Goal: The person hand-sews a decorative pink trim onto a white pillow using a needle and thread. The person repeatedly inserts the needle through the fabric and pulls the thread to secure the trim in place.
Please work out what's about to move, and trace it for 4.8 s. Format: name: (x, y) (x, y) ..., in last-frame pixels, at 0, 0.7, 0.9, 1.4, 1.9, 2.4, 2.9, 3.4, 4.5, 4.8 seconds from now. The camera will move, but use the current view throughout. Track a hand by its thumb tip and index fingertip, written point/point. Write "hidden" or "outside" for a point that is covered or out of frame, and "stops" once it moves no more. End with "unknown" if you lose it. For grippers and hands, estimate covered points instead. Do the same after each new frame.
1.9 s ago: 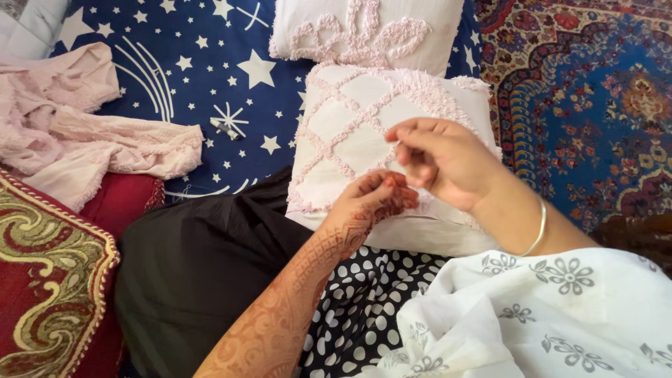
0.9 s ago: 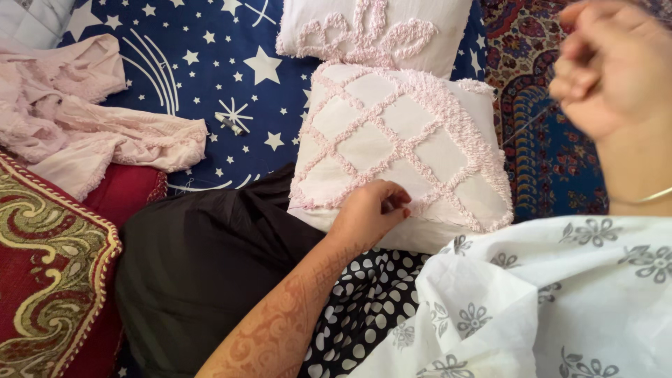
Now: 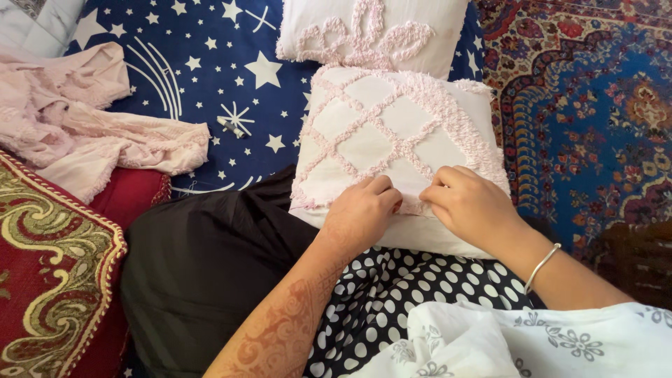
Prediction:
sewing needle with thread: (420, 201) (411, 200) (412, 198) (402, 204) (396, 206) (400, 203) (399, 200) (402, 202) (404, 214) (403, 214)
left hand: (392, 209)/(393, 206) (391, 205)/(391, 202) (391, 205)/(392, 201) (388, 205)/(390, 201) (387, 205)/(388, 202) (393, 220)/(391, 217) (391, 217)/(392, 215) (392, 216)/(394, 212) (395, 225)/(393, 220) (396, 227)/(393, 219)
right hand: (431, 205)/(425, 201) (430, 203)/(424, 202) (430, 200)/(422, 199) (414, 212)/(418, 210) (410, 212)/(406, 209) (414, 209)/(412, 203) (414, 209)/(413, 205) (417, 208)/(412, 205) (411, 215)/(408, 211) (410, 214)/(407, 210)

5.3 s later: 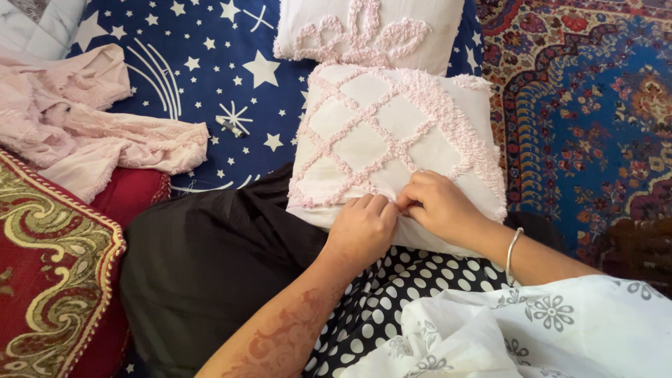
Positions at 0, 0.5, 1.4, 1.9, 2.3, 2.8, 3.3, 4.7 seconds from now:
white pillow with pink lattice trim: (398, 156) (398, 161) (402, 157) (398, 161) (398, 161) (397, 160) (416, 159) (416, 160)
sewing needle with thread: (400, 209) (399, 209) (388, 216) (379, 190) (325, 147) (346, 137) (319, 135) (314, 143)
left hand: (391, 221)/(387, 218) (381, 230)/(382, 220) (378, 222)/(387, 214) (378, 188)/(380, 201) (317, 143)/(325, 148) (344, 136)/(352, 142) (320, 132)/(324, 145) (306, 140)/(313, 147)
right hand: (405, 210)/(404, 206) (404, 217)/(400, 209) (396, 240)/(393, 231) (431, 135)/(429, 131) (473, 185)/(476, 176) (493, 209)/(514, 204) (518, 202)/(545, 198) (449, 264)/(434, 216)

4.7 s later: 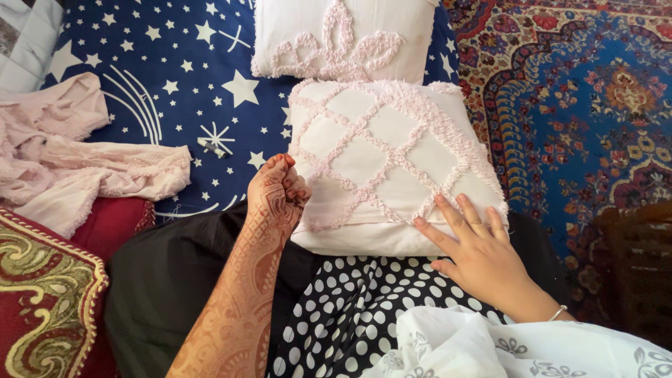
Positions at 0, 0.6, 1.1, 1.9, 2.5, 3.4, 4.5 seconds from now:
sewing needle with thread: (289, 159) (411, 159) (416, 180) (555, 101) (399, 200) (403, 203) (394, 202)
left hand: (280, 156)/(288, 163) (403, 160)/(409, 163) (415, 185)/(415, 182) (369, 223)/(368, 208) (373, 222)/(374, 211) (369, 214)/(368, 212) (372, 215)/(370, 211)
right hand: (433, 267)/(414, 221) (443, 171)/(411, 185) (467, 147)/(455, 144) (567, 98)/(559, 97) (413, 207)/(404, 201) (411, 210)/(411, 206) (409, 208)/(400, 205)

